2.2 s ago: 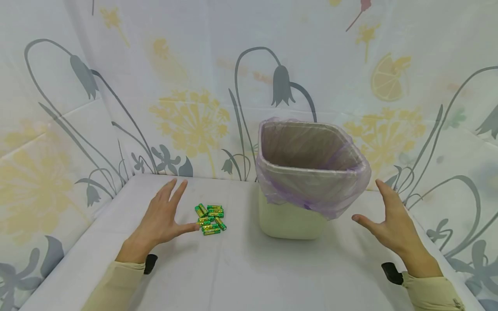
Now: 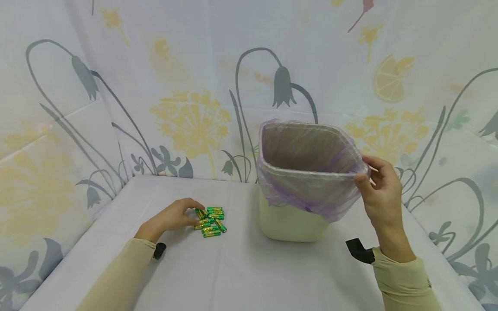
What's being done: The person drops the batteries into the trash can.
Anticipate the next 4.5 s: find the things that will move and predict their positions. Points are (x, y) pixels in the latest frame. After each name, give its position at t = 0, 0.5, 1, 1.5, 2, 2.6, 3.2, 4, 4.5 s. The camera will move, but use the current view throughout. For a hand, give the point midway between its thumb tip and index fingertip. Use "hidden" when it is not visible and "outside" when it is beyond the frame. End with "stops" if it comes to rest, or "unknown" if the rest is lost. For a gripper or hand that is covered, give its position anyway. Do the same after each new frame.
green and gold battery: (199, 213) (197, 215) (193, 218) (193, 221) (192, 223) (192, 224) (191, 223) (207, 181) (246, 143)
left hand: (204, 214) (201, 217) (200, 221) (200, 223) (199, 224) (198, 226) (197, 224) (213, 184) (250, 147)

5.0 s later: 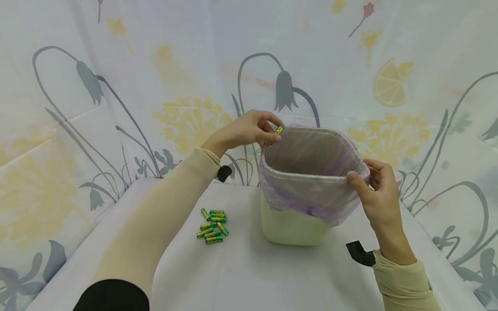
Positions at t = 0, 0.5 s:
green and gold battery: (279, 130) (304, 140)
left hand: (284, 135) (309, 144)

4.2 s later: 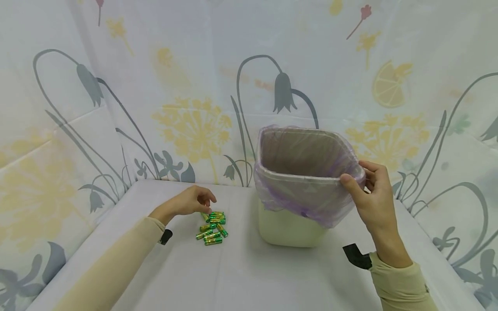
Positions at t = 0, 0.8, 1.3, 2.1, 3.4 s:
green and gold battery: (217, 213) (218, 212) (218, 212) (218, 211) (232, 162)
left hand: (216, 207) (223, 212) (222, 214) (222, 213) (238, 164)

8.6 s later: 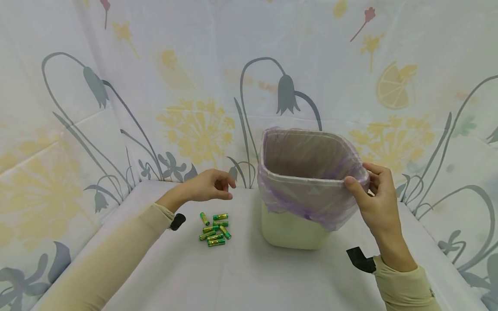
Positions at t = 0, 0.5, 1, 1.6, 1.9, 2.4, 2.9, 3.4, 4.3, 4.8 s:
green and gold battery: (220, 217) (220, 217) (220, 217) (222, 216) (222, 215) (223, 214) (223, 214) (223, 210) (235, 179) (245, 149)
left hand: (236, 193) (232, 209) (228, 211) (226, 215) (227, 215) (228, 215) (228, 215) (227, 211) (240, 182) (248, 151)

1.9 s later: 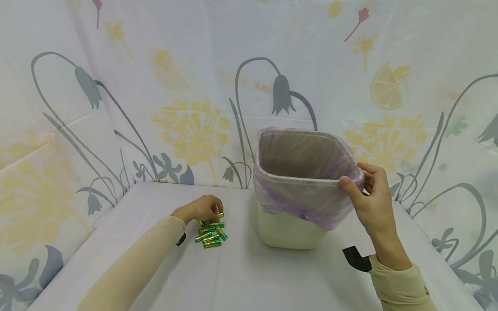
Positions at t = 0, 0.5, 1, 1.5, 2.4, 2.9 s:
green and gold battery: (218, 216) (219, 215) (219, 215) (218, 210) (231, 180) (240, 149)
left hand: (223, 216) (224, 216) (224, 216) (223, 212) (236, 182) (244, 152)

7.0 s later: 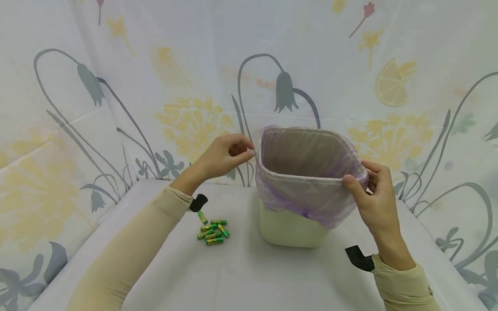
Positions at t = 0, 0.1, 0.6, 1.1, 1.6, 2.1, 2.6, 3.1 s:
left hand: (255, 153) (250, 160) (230, 190) (215, 208) (207, 217) (209, 218) stops

